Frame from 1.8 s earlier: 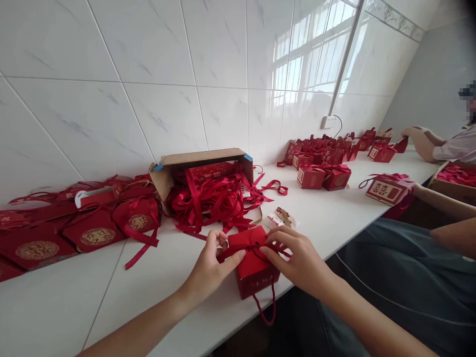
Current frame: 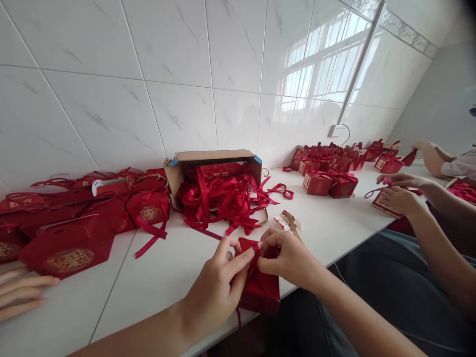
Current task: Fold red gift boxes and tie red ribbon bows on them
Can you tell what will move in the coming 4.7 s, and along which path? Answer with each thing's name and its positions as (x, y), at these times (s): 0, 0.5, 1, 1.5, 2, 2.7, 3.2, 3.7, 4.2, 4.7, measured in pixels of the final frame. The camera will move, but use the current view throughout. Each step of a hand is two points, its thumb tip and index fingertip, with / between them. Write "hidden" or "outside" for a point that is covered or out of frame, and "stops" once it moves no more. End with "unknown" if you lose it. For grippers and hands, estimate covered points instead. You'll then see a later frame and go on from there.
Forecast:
red gift box: (258, 281) (252, 282) (248, 278) (245, 275) (330, 189) stops
red satin ribbon: (255, 255) (254, 259) (249, 262) (247, 254) (248, 249) (334, 179) stops
red gift box: (71, 248) (71, 248) (71, 248) (71, 248) (71, 248) (71, 248) (71, 248) (112, 229) (225, 257) (286, 256)
red satin ribbon: (155, 232) (155, 232) (155, 232) (155, 232) (155, 232) (155, 232) (155, 232) (155, 232) (155, 232) (216, 236)
left hand: (244, 262)/(260, 257) (242, 254)/(249, 262) (243, 253)/(232, 260) (231, 238)/(227, 242) (238, 236)/(234, 245) (235, 253)/(242, 237) (201, 215)/(195, 199) (129, 225)/(111, 213) (219, 272)/(219, 241) (242, 242)/(245, 232)
right hand: (260, 263)/(263, 266) (266, 266)/(267, 271) (277, 259)/(280, 263) (281, 266)/(282, 268) (262, 295)/(267, 234) (326, 214)/(349, 202) (319, 226)/(318, 219) stops

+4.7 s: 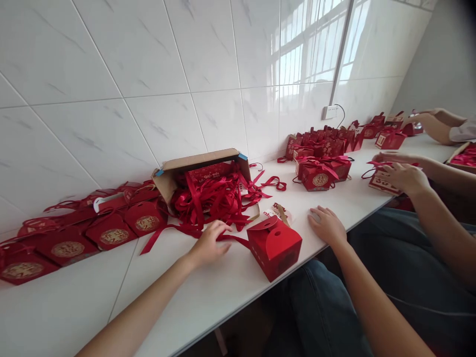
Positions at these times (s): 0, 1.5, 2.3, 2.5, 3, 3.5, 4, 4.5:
red gift box: (274, 248) (266, 267) (264, 282) (262, 281) (261, 281) (261, 280) (260, 280) (257, 277)
red satin ribbon: (212, 236) (231, 241) (228, 251) (227, 252) (229, 256) (228, 256) (227, 252) (239, 254)
left hand: (231, 240)/(234, 230) (241, 232)/(238, 237) (236, 244)/(236, 245) (233, 247)/(236, 244) (236, 250)/(238, 247) (232, 255)/(240, 253) (235, 248)/(241, 239) (254, 271)/(253, 247)
right hand: (310, 215)/(310, 210) (278, 288)/(264, 237) (266, 265)/(257, 267) (257, 274)/(251, 265) (250, 274)/(242, 256) (251, 263)/(246, 269) (249, 259)/(247, 269) (249, 255)/(250, 268)

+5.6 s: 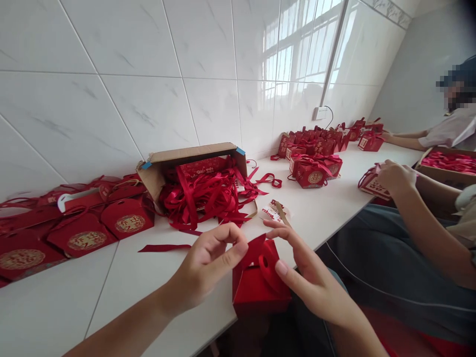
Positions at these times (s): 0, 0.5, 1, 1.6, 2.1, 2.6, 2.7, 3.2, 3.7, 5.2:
red gift box: (261, 281) (256, 281) (247, 287) (251, 291) (252, 291) (260, 286) (261, 283) (249, 267) stops
red satin ribbon: (242, 255) (237, 250) (240, 253) (243, 254) (245, 253) (271, 254) (273, 252) (265, 244) (258, 243) (251, 243)
left hand: (247, 240)/(243, 258) (257, 243)/(251, 253) (261, 247)/(256, 260) (264, 248)/(261, 263) (263, 246)/(263, 262) (268, 273)/(269, 250) (266, 270)/(268, 253) (234, 251)/(220, 265) (219, 250)/(226, 239) (210, 219)/(220, 214)
right hand: (272, 264)/(266, 240) (270, 284)/(268, 231) (258, 297)/(261, 239) (267, 263)/(270, 266) (272, 255)/(272, 265) (312, 226)/(300, 224) (327, 219)/(316, 218) (344, 210)/(339, 216) (282, 253)/(269, 245) (319, 191)/(309, 187)

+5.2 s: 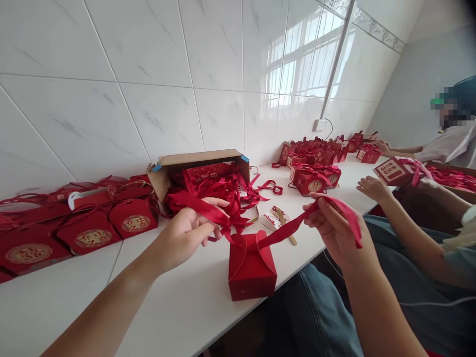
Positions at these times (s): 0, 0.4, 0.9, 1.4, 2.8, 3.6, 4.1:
left hand: (219, 220)/(228, 216) (226, 206)/(230, 221) (239, 239)/(239, 244) (232, 231)/(225, 258) (233, 177)/(232, 174) (230, 169)/(229, 163) (262, 193)/(259, 195)
right hand: (320, 199)/(311, 195) (324, 197)/(312, 198) (314, 200)/(306, 206) (318, 197)/(307, 200) (302, 176)/(295, 183) (285, 159)/(279, 163) (263, 189)/(263, 201)

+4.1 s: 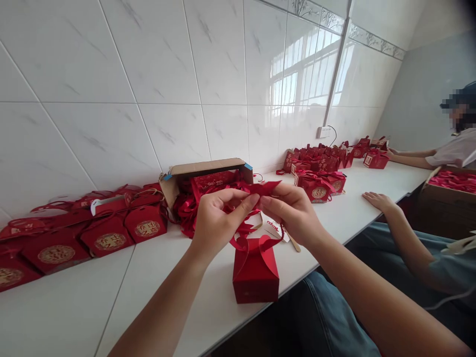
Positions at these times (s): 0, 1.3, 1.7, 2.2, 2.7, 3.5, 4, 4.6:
left hand: (260, 199)/(258, 201) (188, 229)/(183, 235) (220, 251)/(216, 252) (252, 257)/(247, 245) (250, 256)/(234, 250) (244, 242)/(253, 254) (242, 261)/(256, 253) (249, 254)/(259, 256)
right hand: (260, 196)/(260, 206) (325, 228)/(318, 231) (316, 243)/(311, 231) (266, 260)/(260, 251) (268, 247)/(283, 258) (288, 234)/(286, 244) (249, 253)/(252, 257) (260, 254)/(264, 261)

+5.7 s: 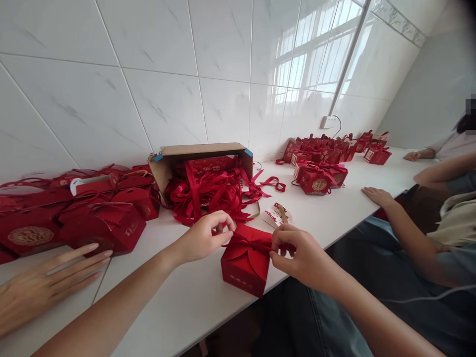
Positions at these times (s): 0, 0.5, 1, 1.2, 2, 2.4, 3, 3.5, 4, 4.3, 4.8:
red gift box: (246, 263) (244, 264) (244, 275) (245, 275) (246, 272) (246, 273) (311, 218) (321, 187) stops
red satin ribbon: (249, 241) (246, 244) (243, 252) (244, 252) (243, 254) (242, 255) (322, 202) (325, 178) stops
flat wooden stick: (283, 214) (283, 214) (283, 214) (283, 214) (283, 214) (283, 214) (283, 214) (283, 214) (305, 213) (306, 212) (310, 217)
left hand: (234, 232)/(231, 236) (246, 227)/(237, 242) (245, 242)/(227, 243) (244, 243)/(224, 244) (234, 215)/(240, 223) (225, 215)/(232, 224) (227, 218)/(233, 224) stops
right hand: (275, 255)/(277, 260) (271, 258)/(269, 262) (276, 275)/(269, 279) (273, 272)/(268, 279) (280, 305)/(289, 238) (272, 315)/(251, 232) (304, 234)/(322, 209) (295, 238)/(293, 225) (297, 238)/(294, 231) (300, 235)/(295, 231) (302, 232)/(296, 235)

